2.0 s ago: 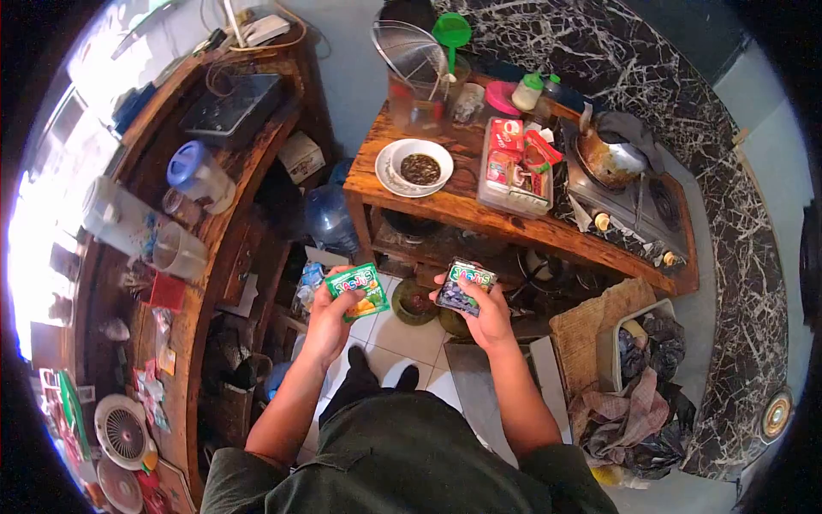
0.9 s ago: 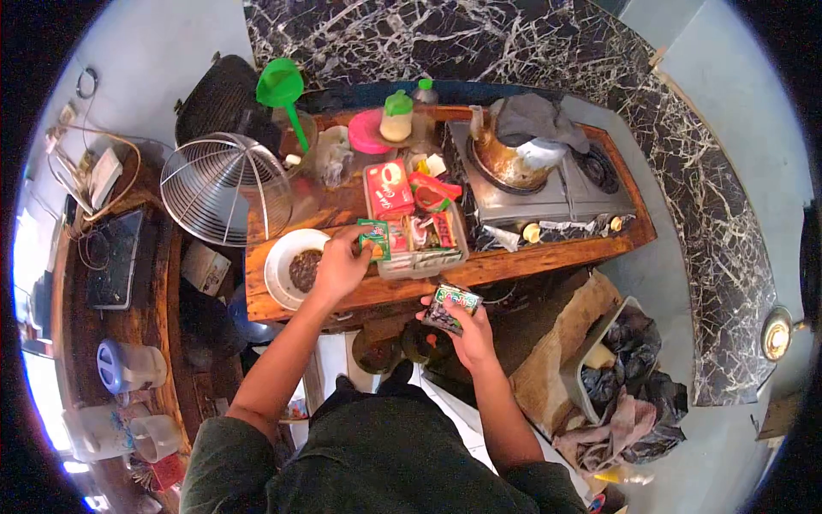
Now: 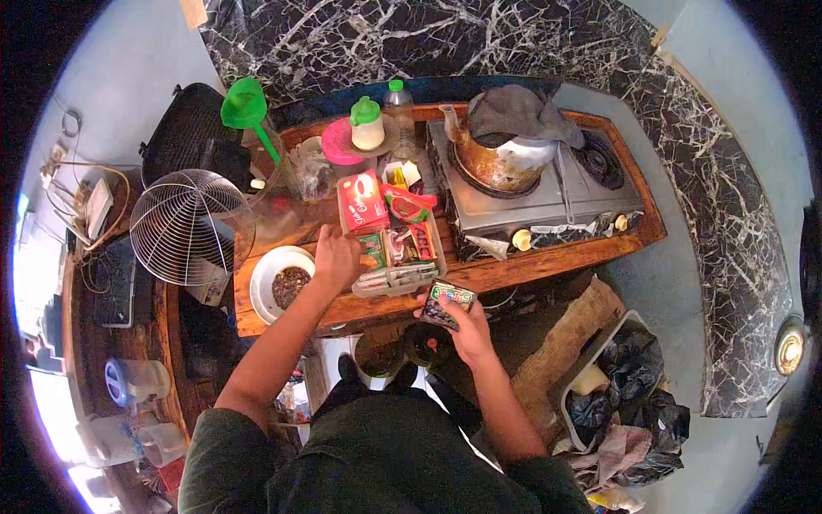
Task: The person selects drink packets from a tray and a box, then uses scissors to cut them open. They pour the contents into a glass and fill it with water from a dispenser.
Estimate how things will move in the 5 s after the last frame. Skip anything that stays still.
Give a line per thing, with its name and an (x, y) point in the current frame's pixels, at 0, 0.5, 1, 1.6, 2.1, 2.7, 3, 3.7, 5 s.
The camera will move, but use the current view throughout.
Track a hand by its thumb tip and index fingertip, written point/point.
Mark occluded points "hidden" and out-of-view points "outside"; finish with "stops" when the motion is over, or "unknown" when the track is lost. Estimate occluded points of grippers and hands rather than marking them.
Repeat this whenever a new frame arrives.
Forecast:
dark purple drink packet: (447, 305) (440, 299) (436, 298) (436, 298) (418, 291) (362, 249) (371, 248) stops
left hand: (364, 266)/(355, 256) (357, 261)/(361, 252) (359, 262)/(364, 247) (356, 261)/(361, 248) (398, 289)/(390, 281) (355, 258)/(344, 237) (360, 252)/(358, 233) (361, 262)/(357, 254) (366, 266)/(368, 246)
right hand: (443, 296)/(434, 289) (436, 289)/(427, 285) (428, 288)/(423, 280) (428, 290)/(421, 284) (418, 278)/(408, 274) (415, 261)/(410, 251) (421, 268)/(417, 260) (417, 274)/(415, 266) (416, 276)/(415, 269)

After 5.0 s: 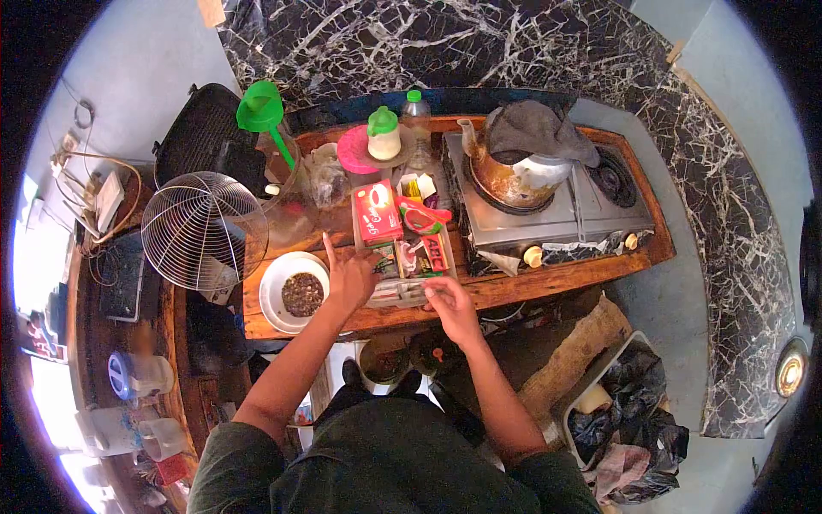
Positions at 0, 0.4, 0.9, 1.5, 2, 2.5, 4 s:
left hand: (378, 277)/(381, 256) (380, 273)/(381, 256) (379, 295)/(387, 290) (384, 297)/(388, 288) (382, 296)/(388, 284) (375, 317)/(383, 305) outside
right hand: (428, 289)/(426, 283) (429, 289)/(427, 282) (430, 289)/(431, 275) (428, 299)/(425, 288) (426, 298)/(425, 283) (421, 308)/(422, 292) (293, 511)/(285, 501)

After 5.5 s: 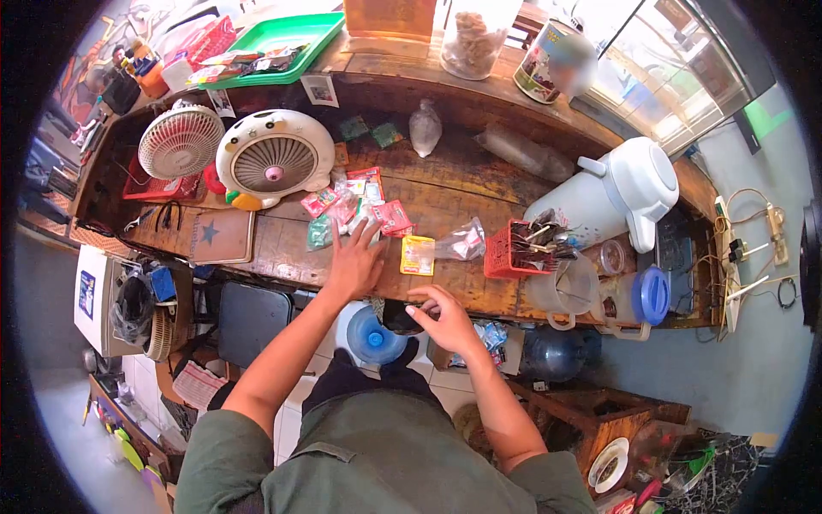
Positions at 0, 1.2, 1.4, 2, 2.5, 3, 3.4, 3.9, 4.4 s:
pink-red drink packet: (392, 217) (412, 256) (418, 258) (405, 255) (410, 262) (426, 269) (446, 288) (393, 326) (428, 411)
pink-red drink packet: (319, 202) (319, 202) (319, 202) (318, 212) (323, 218) (349, 260) (355, 271) (289, 311) (313, 353)
left hand: (379, 263)/(384, 243) (338, 240)/(328, 221) (334, 237)/(319, 213) (330, 216)/(315, 199) (325, 219)/(319, 206) (350, 260)/(351, 245) (360, 272)/(368, 258) (284, 320)/(293, 308) (306, 376)/(319, 359)
right hand: (411, 310)/(414, 294) (411, 249)/(408, 245) (418, 252)/(414, 247) (405, 248)/(401, 245) (409, 255)/(408, 247) (433, 262)/(425, 247) (446, 290)/(445, 270) (382, 338)/(385, 317) (423, 429)/(430, 410)

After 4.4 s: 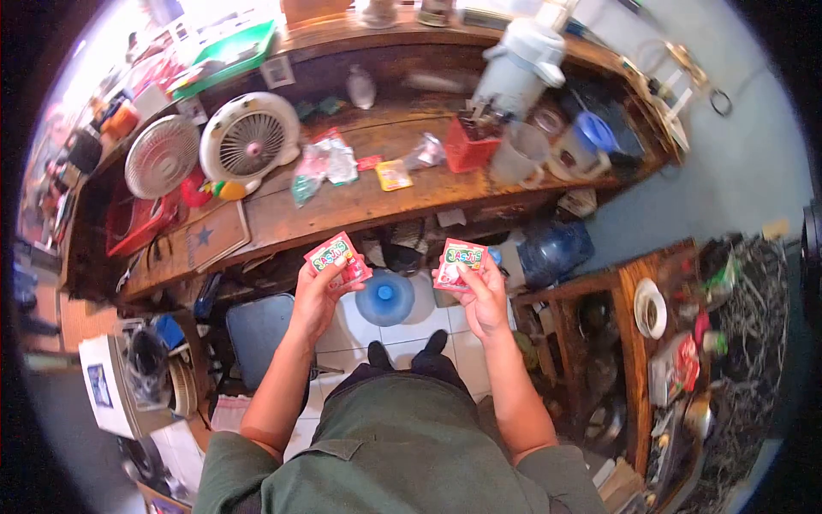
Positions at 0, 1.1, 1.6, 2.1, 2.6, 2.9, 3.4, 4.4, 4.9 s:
pink-red drink packet: (460, 265) (654, 421) (673, 400) (676, 399) (676, 406) (679, 406) (676, 386) (679, 359) (688, 358)
pink-red drink packet: (338, 261) (654, 380) (682, 349) (681, 358) (677, 364) (672, 364) (683, 363) hidden hidden
left hand: (340, 258)/(346, 246) (652, 382)/(659, 362) (678, 346)/(682, 345) (677, 358)/(681, 355) (675, 360)/(680, 356) (667, 363)/(669, 360) (680, 356)/(682, 358) (671, 332)/(672, 334) (668, 345)/(670, 347)
right hand: (462, 263)/(460, 248) (653, 421)/(654, 416) (672, 401)/(671, 400) (673, 401)/(673, 402) (675, 407)/(674, 406) (678, 405)/(677, 404) (676, 383)/(677, 390) (674, 364)/(679, 365) (661, 376)/(669, 373)

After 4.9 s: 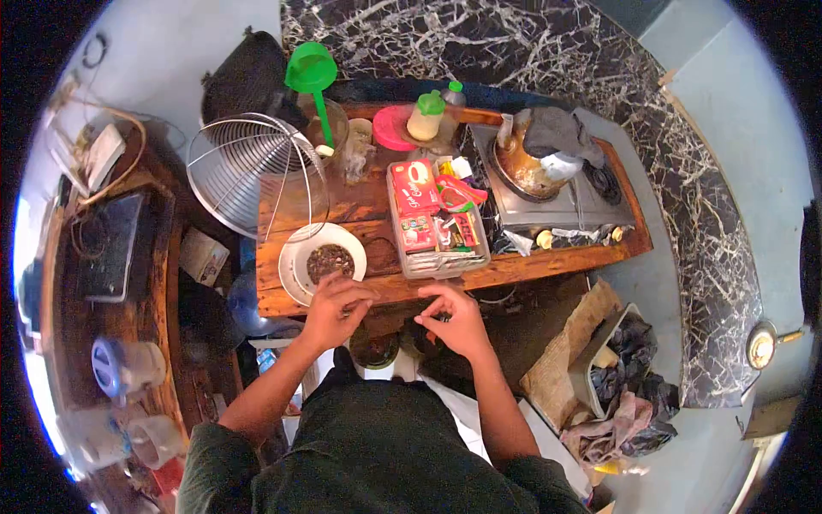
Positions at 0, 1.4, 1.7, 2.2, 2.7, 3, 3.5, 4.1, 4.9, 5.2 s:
green mango drink packet: hidden outside outside outside outside outside outside outside outside (192, 513)
left hand: (367, 303)/(373, 300) outside outside outside outside outside outside outside outside outside
right hand: (420, 320)/(423, 295) outside outside outside outside outside outside outside/(192, 513) outside (188, 512)/(190, 511)

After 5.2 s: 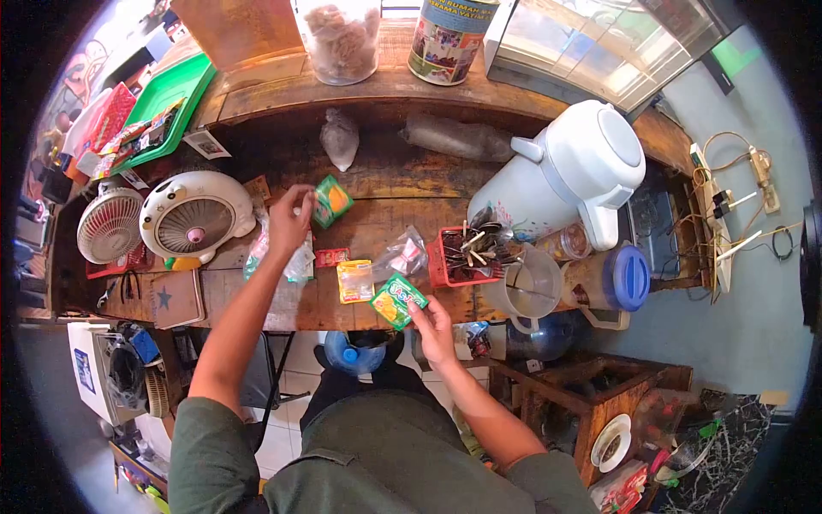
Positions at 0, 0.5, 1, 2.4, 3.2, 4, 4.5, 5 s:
green mango drink packet: (399, 301) (370, 338) (286, 380) outside outside outside outside (617, 493)
green mango drink packet: (330, 200) (308, 328) (224, 399) outside outside (623, 503) (627, 505) hidden
left hand: (312, 196)/(311, 190) (306, 335)/(298, 330) (223, 388)/(223, 376) outside (597, 512)/(611, 504) (609, 498)/(618, 494) (614, 498)/(624, 493) (619, 493)/(625, 488)
right hand: (411, 306)/(408, 305) (377, 332)/(375, 326) (275, 387)/(282, 372) outside outside outside outside (612, 495)/(618, 496)

